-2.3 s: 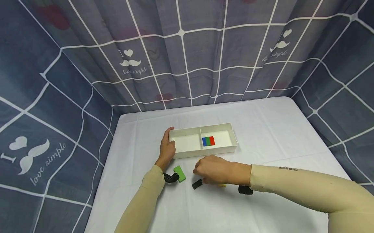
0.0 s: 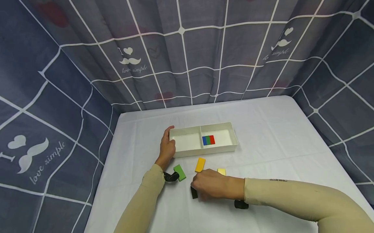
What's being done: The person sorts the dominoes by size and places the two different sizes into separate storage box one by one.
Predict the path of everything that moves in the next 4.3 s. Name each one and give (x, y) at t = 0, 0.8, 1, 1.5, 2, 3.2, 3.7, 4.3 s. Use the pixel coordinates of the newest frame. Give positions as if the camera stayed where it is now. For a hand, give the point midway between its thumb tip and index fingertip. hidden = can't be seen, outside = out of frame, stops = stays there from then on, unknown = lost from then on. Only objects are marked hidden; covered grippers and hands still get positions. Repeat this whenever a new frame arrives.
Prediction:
small black domino: (194, 192) (194, 194) (196, 194) (200, 185) (207, 167) (218, 134) (217, 138) (216, 139)
right hand: (198, 195) (195, 193) (197, 193) (201, 186) (208, 168) (218, 136) (217, 139) (215, 141)

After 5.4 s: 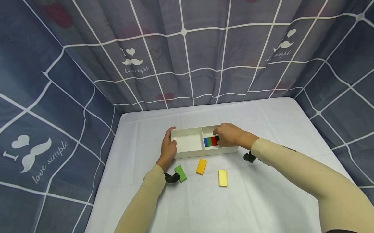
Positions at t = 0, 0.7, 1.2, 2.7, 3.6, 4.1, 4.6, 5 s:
left hand: (173, 135) (173, 135) (173, 135) (171, 132) (184, 138) (201, 150) (214, 165) (219, 174)
right hand: (216, 140) (218, 123) (225, 118) (226, 123) stops

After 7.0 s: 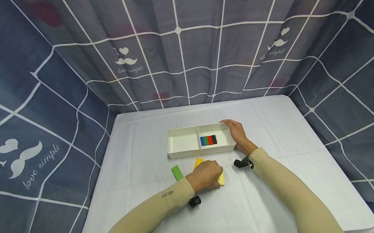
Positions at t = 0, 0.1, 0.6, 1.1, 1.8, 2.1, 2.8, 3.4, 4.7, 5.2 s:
large pale yellow domino: (221, 178) (221, 178) (218, 174) (215, 165) (197, 143) (192, 139) (193, 139) (195, 141) stops
left hand: (217, 185) (217, 184) (215, 179) (212, 170) (195, 148) (190, 144) (190, 145) (194, 145) stops

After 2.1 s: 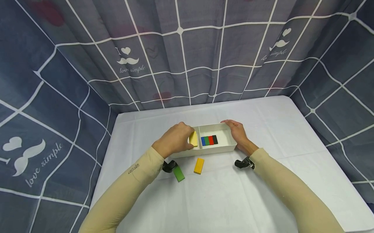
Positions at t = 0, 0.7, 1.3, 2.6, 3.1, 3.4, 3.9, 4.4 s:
left hand: (191, 144) (191, 145) (194, 145) (197, 145) (196, 145) (195, 144) (197, 144) (200, 153)

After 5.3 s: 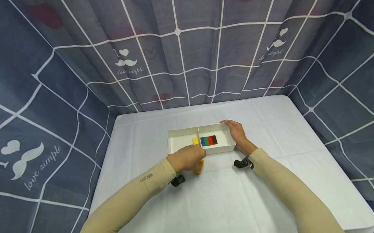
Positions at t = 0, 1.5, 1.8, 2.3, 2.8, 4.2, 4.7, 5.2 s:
large orange domino: (199, 166) (201, 169) (202, 170) (202, 170) (202, 172) (195, 152) (188, 141) (188, 140)
left hand: (199, 168) (197, 168) (198, 169) (199, 172) (199, 175) (193, 158) (187, 146) (186, 144)

